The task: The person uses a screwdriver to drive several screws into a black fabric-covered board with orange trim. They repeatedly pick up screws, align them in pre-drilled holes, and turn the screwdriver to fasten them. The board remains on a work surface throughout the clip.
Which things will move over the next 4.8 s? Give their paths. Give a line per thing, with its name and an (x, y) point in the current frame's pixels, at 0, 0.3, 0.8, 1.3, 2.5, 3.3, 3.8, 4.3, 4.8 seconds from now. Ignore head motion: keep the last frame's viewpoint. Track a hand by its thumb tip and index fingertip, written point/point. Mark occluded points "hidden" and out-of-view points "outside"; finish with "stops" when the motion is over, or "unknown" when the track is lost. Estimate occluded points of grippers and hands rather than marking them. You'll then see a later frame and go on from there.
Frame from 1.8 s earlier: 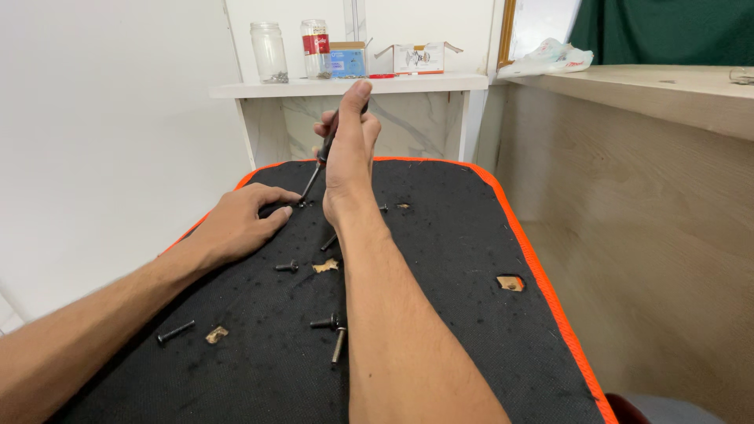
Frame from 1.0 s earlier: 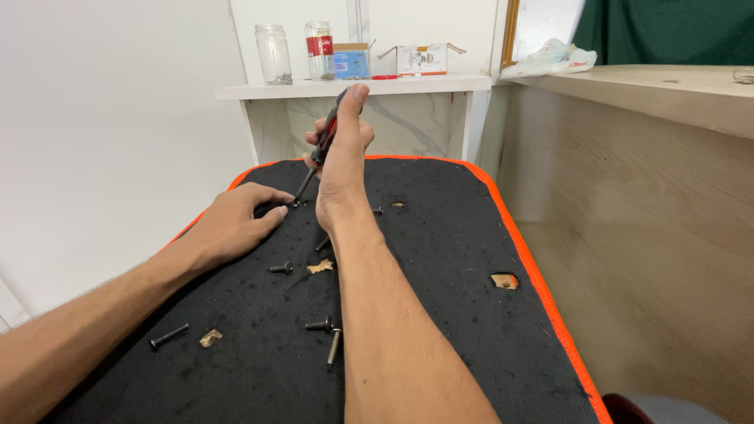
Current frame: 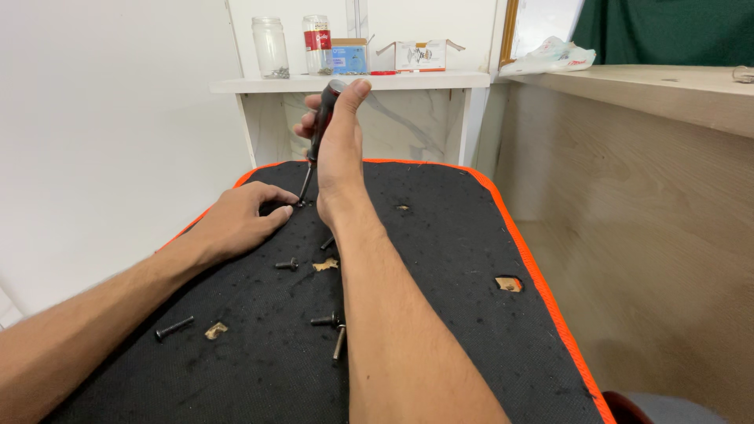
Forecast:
black and red screwdriver: (316, 144) (311, 147) (322, 146) (322, 144) (308, 142) (298, 141) (370, 196) (374, 195) (361, 193)
right hand: (364, 87)/(316, 109) (348, 87)/(315, 112) (372, 93)/(325, 113) (372, 93)/(319, 115) (351, 88)/(298, 118) (333, 86)/(284, 118) (443, 145)/(426, 168) (429, 156)/(411, 177) (398, 159)/(402, 177)

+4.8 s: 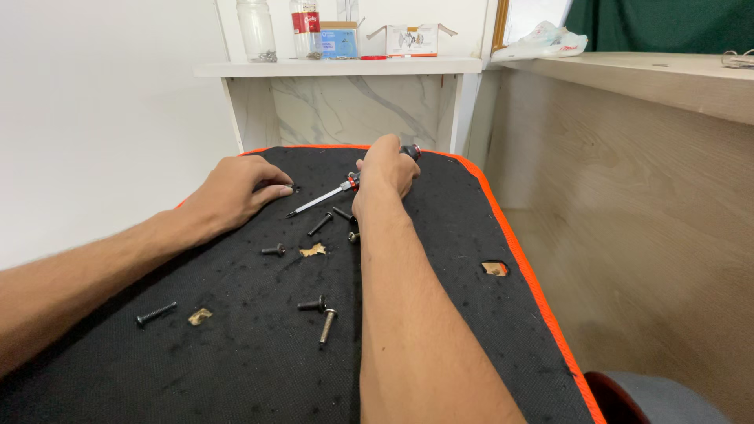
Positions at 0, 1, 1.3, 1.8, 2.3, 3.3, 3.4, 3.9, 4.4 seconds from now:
black and red screwdriver: (353, 181) (354, 185) (351, 183) (358, 183) (334, 139) (264, 96) (265, 96) (292, 61) (229, 73)
left hand: (288, 191)/(289, 182) (290, 193)/(271, 198) (291, 191)/(272, 197) (285, 197)/(290, 192) (289, 198)/(287, 194) (273, 201)/(279, 190) (272, 201)/(278, 192) (276, 201)/(282, 191) (275, 200)/(283, 198)
right hand: (392, 148)/(395, 166) (382, 154)/(372, 162) (383, 153)/(370, 161) (387, 150)/(380, 155) (347, 116)/(387, 74) (269, 111)/(253, 28) (270, 112)/(252, 29) (277, 24)/(283, 45) (244, 47)/(236, 84)

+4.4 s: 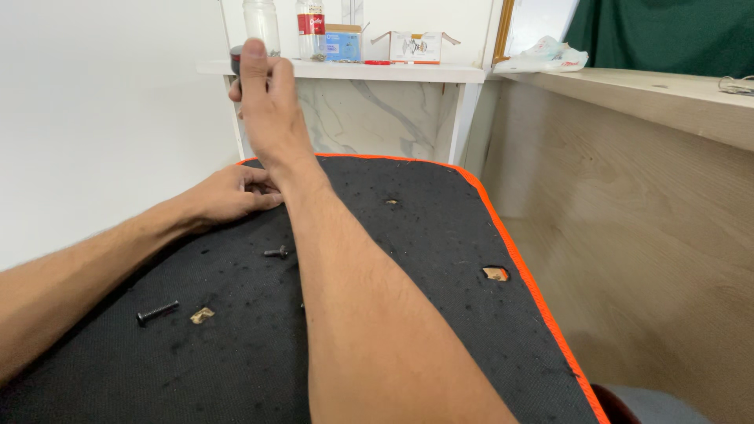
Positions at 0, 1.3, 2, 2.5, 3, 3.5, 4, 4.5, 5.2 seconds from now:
black and red screwdriver: (239, 73) (298, 95) (259, 103) (257, 89) (281, 80) (263, 85) (244, 45) (250, 58) (255, 95)
left hand: (278, 201)/(285, 198) (279, 201)/(283, 190) (278, 201)/(280, 195) (278, 201)/(283, 189) (280, 202)/(286, 192) (280, 160)/(280, 155) (281, 193)/(284, 185) (282, 197)/(282, 191) (280, 151)/(288, 138)
right hand: (257, 49)/(245, 84) (284, 55)/(273, 98) (280, 56)/(244, 106) (274, 35)/(261, 98) (279, 47)/(267, 96) (232, 44)/(255, 66) (233, 54)/(247, 36) (240, 66)/(254, 49) (253, 82)/(261, 68)

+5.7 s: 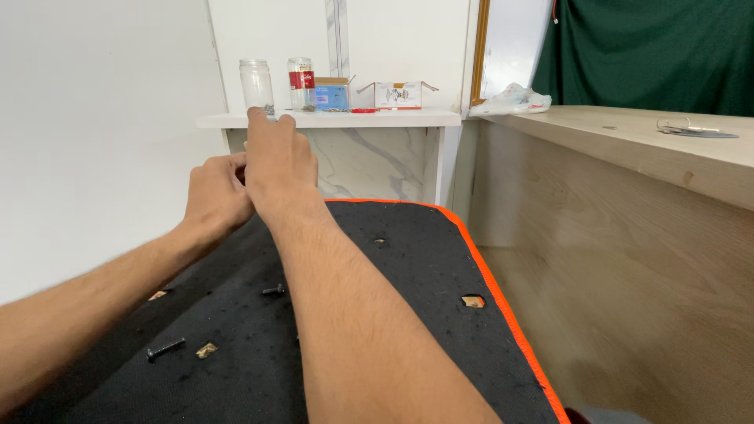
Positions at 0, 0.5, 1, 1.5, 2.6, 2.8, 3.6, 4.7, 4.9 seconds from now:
black and red screwdriver: (244, 173) (266, 178) (254, 182) (263, 185) (251, 175) (250, 166) (269, 190) (250, 174) (251, 168)
left hand: (265, 177)/(259, 176) (267, 181)/(267, 172) (258, 186)/(256, 168) (267, 179)/(271, 185) (270, 181)/(253, 183) (272, 185)/(260, 173) (277, 185)/(264, 178) (258, 180)/(241, 185) (273, 182)/(258, 172)
right hand: (257, 149)/(259, 125) (259, 150)/(246, 124) (239, 157)/(227, 133) (245, 147)/(234, 126) (253, 142)/(253, 130) (261, 152)/(255, 121) (246, 137)/(249, 119) (250, 142)/(254, 118) (255, 145)/(250, 117)

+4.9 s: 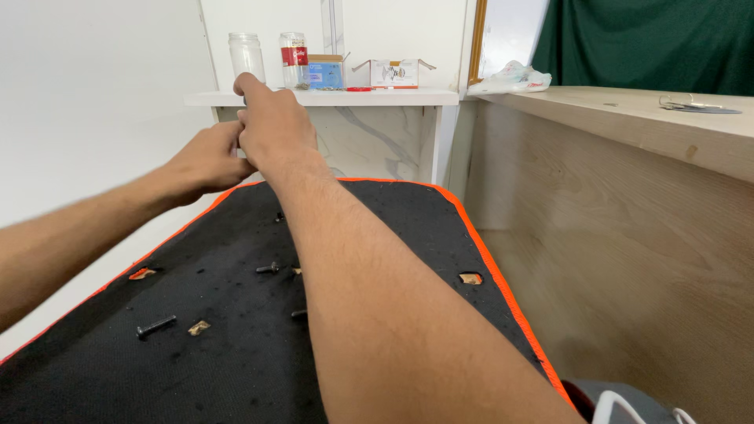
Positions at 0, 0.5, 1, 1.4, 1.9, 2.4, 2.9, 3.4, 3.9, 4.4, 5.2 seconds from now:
black and red screwdriver: (243, 145) (237, 110) (239, 144) (256, 123) (356, 191) (353, 198) (356, 193) (369, 182) (405, 161) (429, 231) (455, 261)
short black screw: (279, 218) (278, 219) (277, 220) (279, 219) (295, 210) (290, 218) stops
left hand: (266, 161)/(250, 150) (257, 161)/(240, 160) (259, 156)/(250, 143) (264, 163)/(240, 158) (278, 220)/(282, 203) (284, 219)/(293, 207) (279, 216)/(277, 211) (282, 220)/(283, 212) (272, 233)/(271, 190) (229, 293)/(231, 234) (139, 265)/(155, 281)
right hand: (247, 121)/(240, 91) (233, 120)/(235, 99) (245, 115)/(250, 96) (241, 123)/(255, 89) (382, 161)/(410, 167) (379, 168)/(400, 175) (386, 167)/(404, 178) (389, 184)/(425, 185) (441, 142)/(435, 162) (437, 198)/(434, 214) (484, 236)/(475, 252)

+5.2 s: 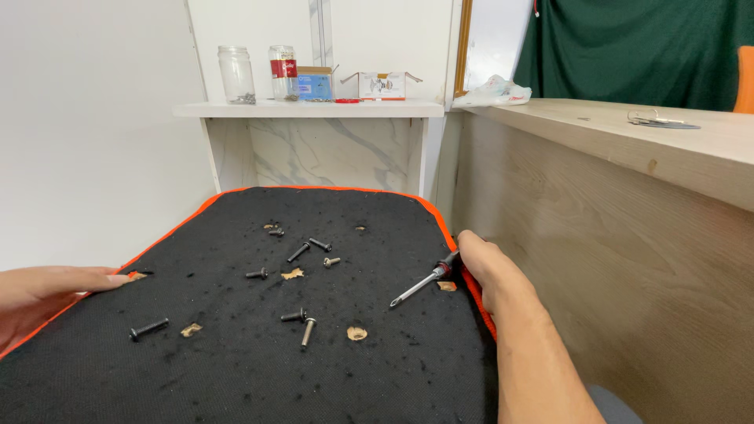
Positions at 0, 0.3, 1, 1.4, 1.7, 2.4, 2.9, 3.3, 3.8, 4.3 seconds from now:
black and red screwdriver: (441, 271) (439, 270) (438, 259) (443, 251) (444, 255) (441, 261) (442, 264) (439, 264) (440, 253) (431, 256)
black seat board with orange trim: (295, 291) (290, 289) (296, 280) (298, 274) (297, 273) (288, 273) stops
black screw with washer: (293, 316) (293, 316) (293, 316) (293, 316) (293, 316) (293, 316) (293, 316) (293, 316) (297, 294) (292, 291)
left hand: (122, 280)/(138, 296) (109, 285)/(126, 299) (165, 256)/(161, 248) (171, 250)/(169, 245) (178, 259)/(170, 263) (132, 329)/(116, 276) (165, 313)/(144, 242) (250, 321)/(262, 262) (294, 304)/(307, 284) (295, 302)/(300, 276)
right hand: (468, 246)/(460, 261) (461, 251)/(445, 272) (447, 243)/(481, 252) (451, 233)/(485, 240) (454, 234)/(489, 247) (445, 243)/(497, 257) (441, 249)/(486, 251) (440, 232)/(453, 250) (461, 191)/(448, 214) (450, 191)/(443, 211)

